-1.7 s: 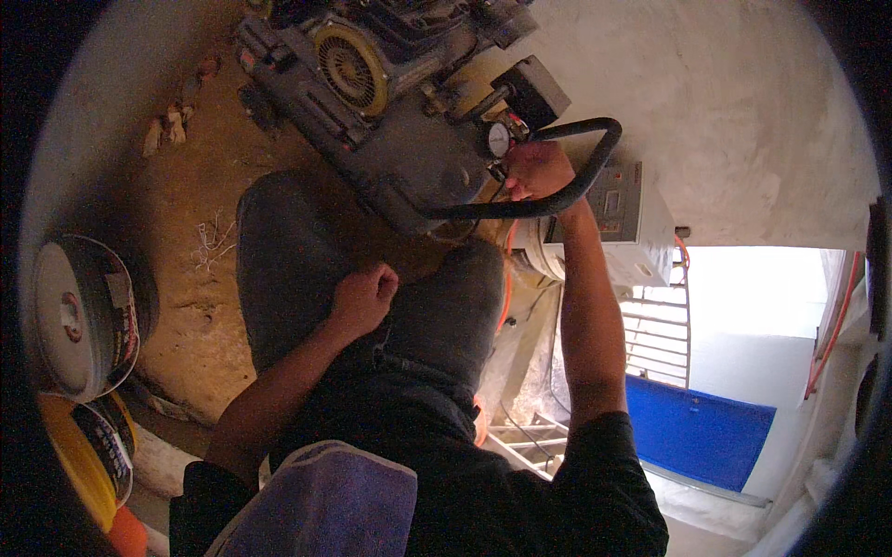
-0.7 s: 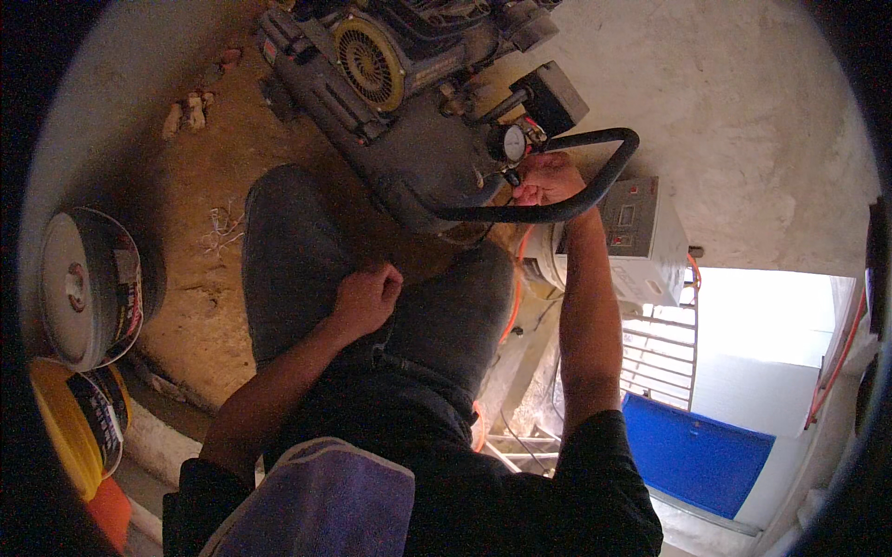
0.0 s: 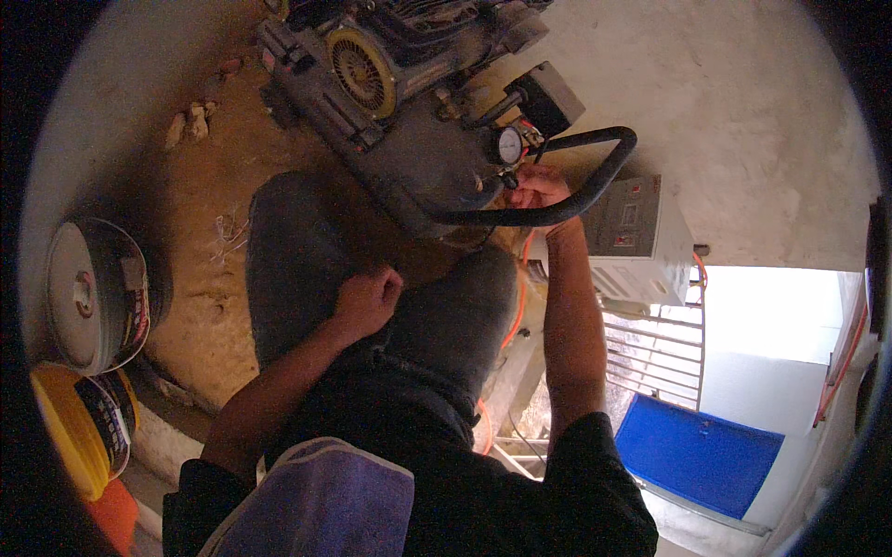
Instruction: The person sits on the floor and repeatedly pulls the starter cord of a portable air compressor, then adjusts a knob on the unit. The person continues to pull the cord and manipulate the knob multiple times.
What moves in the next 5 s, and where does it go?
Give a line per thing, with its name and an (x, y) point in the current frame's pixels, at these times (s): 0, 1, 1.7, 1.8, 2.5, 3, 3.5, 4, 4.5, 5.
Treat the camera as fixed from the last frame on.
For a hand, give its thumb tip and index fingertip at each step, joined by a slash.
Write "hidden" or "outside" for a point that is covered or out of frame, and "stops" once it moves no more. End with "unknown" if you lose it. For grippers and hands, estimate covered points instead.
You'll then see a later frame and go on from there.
small black compressor valve knob: (509, 181) (504, 180) (509, 178) (509, 179) (512, 179) (508, 176) (503, 174) (487, 165) (482, 160) (479, 154)
left hand: (396, 286)/(393, 281) (392, 286)/(390, 282) (394, 289)/(390, 286) (395, 288)/(391, 286) (395, 289)/(393, 285) (395, 288)/(393, 285) (391, 289)/(391, 284) (382, 291)/(380, 284) (375, 291)/(374, 285) (373, 291)/(371, 285)
right hand: (523, 174)/(524, 181) (504, 193)/(506, 192) (505, 186)/(511, 191) (503, 186)/(509, 191) (502, 182)/(507, 185) (500, 181)/(509, 168) (522, 185)/(508, 171) (499, 159)/(492, 162) (489, 176)/(483, 174) (487, 170)/(481, 171)

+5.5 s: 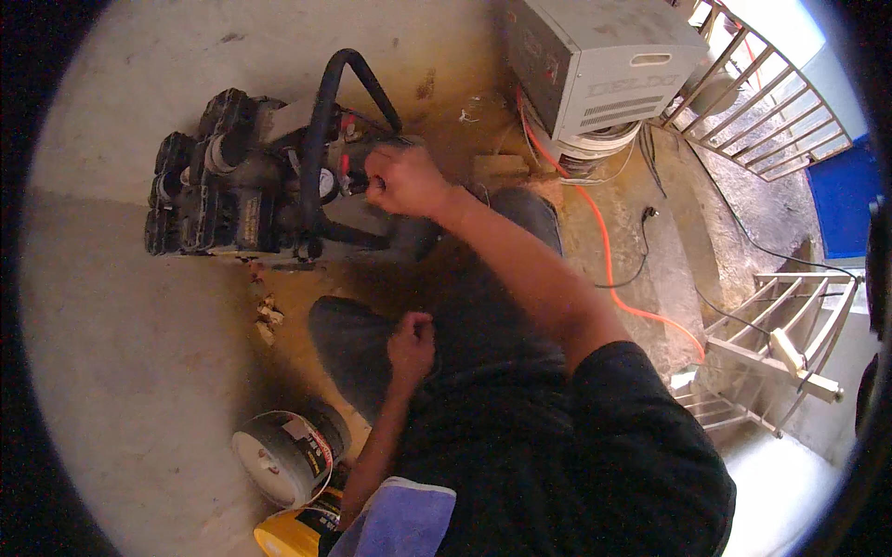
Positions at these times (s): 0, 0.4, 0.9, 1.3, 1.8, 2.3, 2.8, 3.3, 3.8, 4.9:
small black compressor valve knob: (357, 182) (354, 186) (345, 193) (342, 196) (339, 197) (350, 191) (355, 191) stops
left hand: (429, 323)/(424, 316) (372, 294)/(368, 288) (286, 127)/(292, 124) (276, 130)/(288, 130) (280, 133)/(293, 134) (292, 128)/(305, 132) (298, 127)/(310, 136) (298, 129)/(313, 129) (303, 126)/(315, 130) (305, 128)/(320, 127)
right hand: (376, 182)/(381, 173) (380, 196)/(372, 188) (367, 196)/(362, 188) (360, 193)/(354, 188) (343, 183)/(349, 204) (343, 183)/(355, 194) (345, 182)/(351, 189) (348, 186)/(350, 182) (351, 184)/(358, 186) (355, 187)/(354, 185)

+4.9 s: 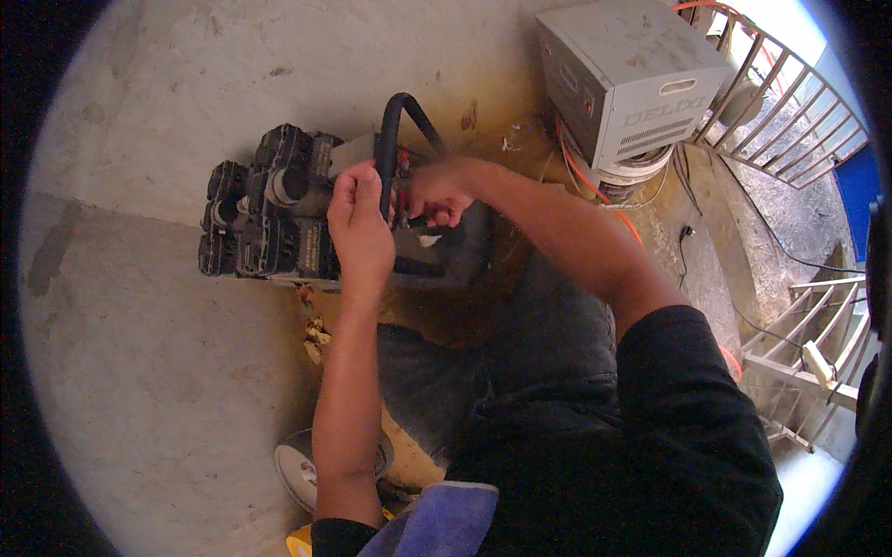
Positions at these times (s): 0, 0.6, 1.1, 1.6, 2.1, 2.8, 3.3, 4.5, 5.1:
small black compressor valve knob: (415, 221) (415, 222) (415, 221) (417, 220) (415, 222) (411, 220) hidden (426, 207) (413, 225)
left hand: (367, 168)/(379, 166) (369, 168)/(381, 168) (370, 169)/(381, 167) (370, 169)/(382, 168) (369, 169)/(382, 168) (368, 170)/(382, 168) (370, 169)/(382, 168) (351, 188)/(355, 183) (352, 202)/(349, 201)
right hand: (409, 220)/(408, 217) (410, 222)/(409, 219) (412, 222)/(406, 218) (413, 221)/(409, 217) (409, 219)/(409, 217) (411, 223)/(419, 232) (429, 235)/(429, 229) (460, 246)/(456, 240) (417, 258)/(405, 241)

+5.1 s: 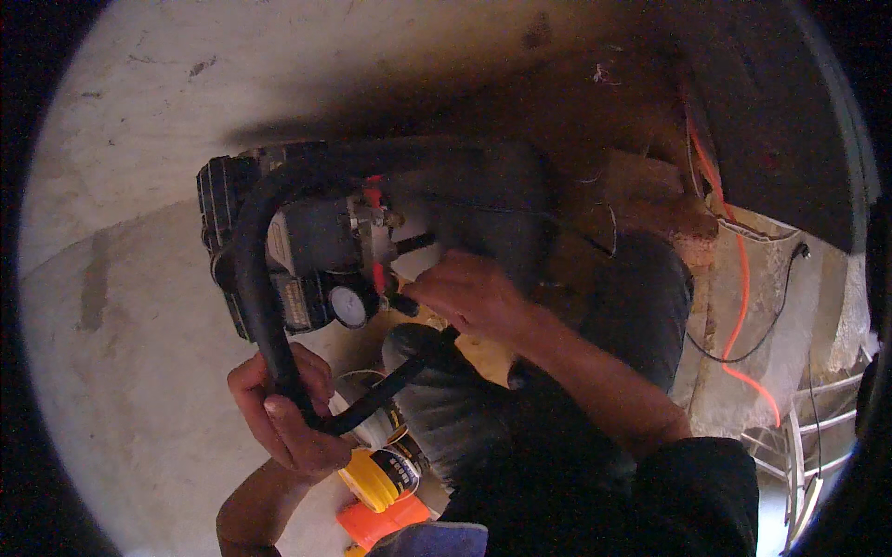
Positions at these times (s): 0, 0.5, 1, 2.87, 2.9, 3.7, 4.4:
small black compressor valve knob: (404, 304) (401, 311) (402, 307) (416, 260) (418, 260) (412, 269) hidden
small white tag on a cord: (426, 272) (407, 264) hidden (443, 302) stops
left hand: (271, 408)/(280, 359) (284, 417)/(279, 378) (293, 413)/(282, 376) (283, 346)/(300, 323) (283, 344)/(300, 323) stops
right hand: (429, 307)/(408, 292) (425, 273)/(413, 265) (426, 319)/(414, 304) (435, 247)/(411, 216) (433, 226)/(417, 192) (439, 275)/(438, 263) (421, 254)/(411, 241)

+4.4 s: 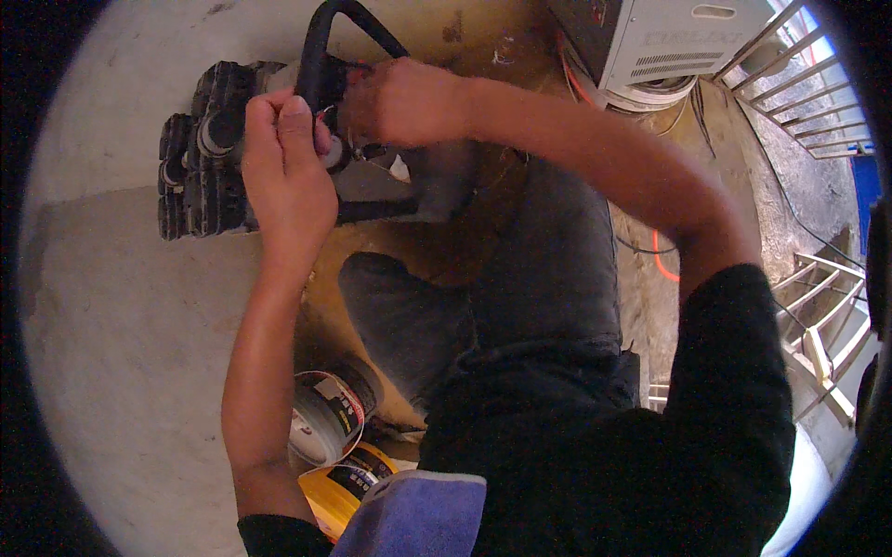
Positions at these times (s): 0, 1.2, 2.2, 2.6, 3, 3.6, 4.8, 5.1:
left hand: (297, 100)/(307, 107) (305, 92)/(314, 98) (308, 87)/(316, 95) (310, 86)/(319, 95) (313, 82)/(322, 90) (319, 91)/(316, 88) (300, 89)/(311, 97) (304, 87)/(314, 95)
right hand: (384, 128)/(376, 117) (395, 151)/(404, 148) (396, 149)/(400, 145) (385, 145)/(402, 138) (370, 86)/(377, 87) (372, 158)/(382, 155) (400, 162)/(401, 161) (387, 161)/(383, 157)

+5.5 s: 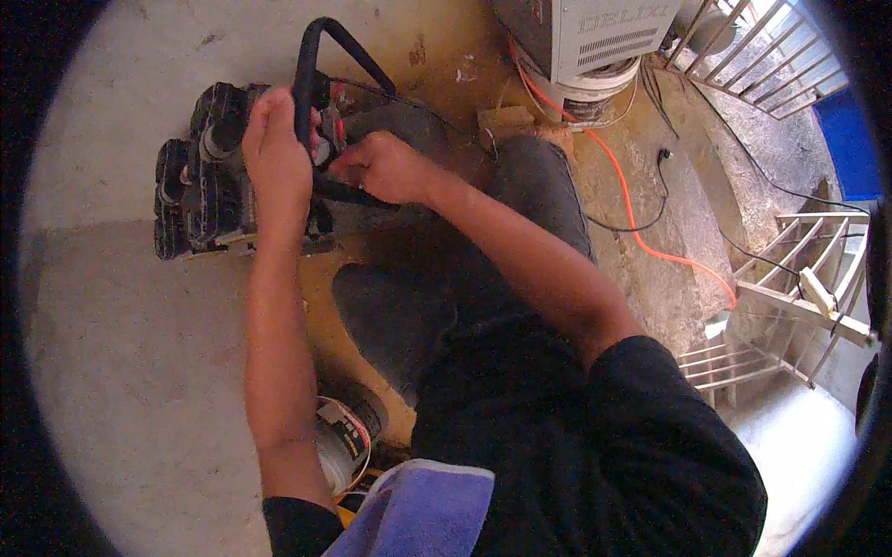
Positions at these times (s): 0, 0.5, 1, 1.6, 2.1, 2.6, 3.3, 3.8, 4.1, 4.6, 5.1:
small white tag on a cord: (358, 179) (345, 185) (346, 215) (317, 232) (342, 237) (330, 230) stops
left hand: (285, 97)/(299, 101) (341, 187)/(340, 178) (356, 187)/(361, 186) (375, 182)/(384, 181) (398, 200)/(402, 194) (424, 232)/(425, 228) (427, 237)/(431, 233) (432, 239)/(433, 235) (447, 227)/(445, 222) (459, 219)/(457, 214) (447, 222)/(453, 223)
right hand: (356, 176)/(339, 172) (357, 186)/(348, 188) (382, 151)/(383, 136) (394, 132)/(396, 136) (391, 128)/(392, 120) (400, 108)/(396, 112) (395, 112)/(389, 109) (398, 106)/(397, 106) (419, 77)/(415, 86) (444, 67)/(439, 62) (436, 77)/(431, 71)

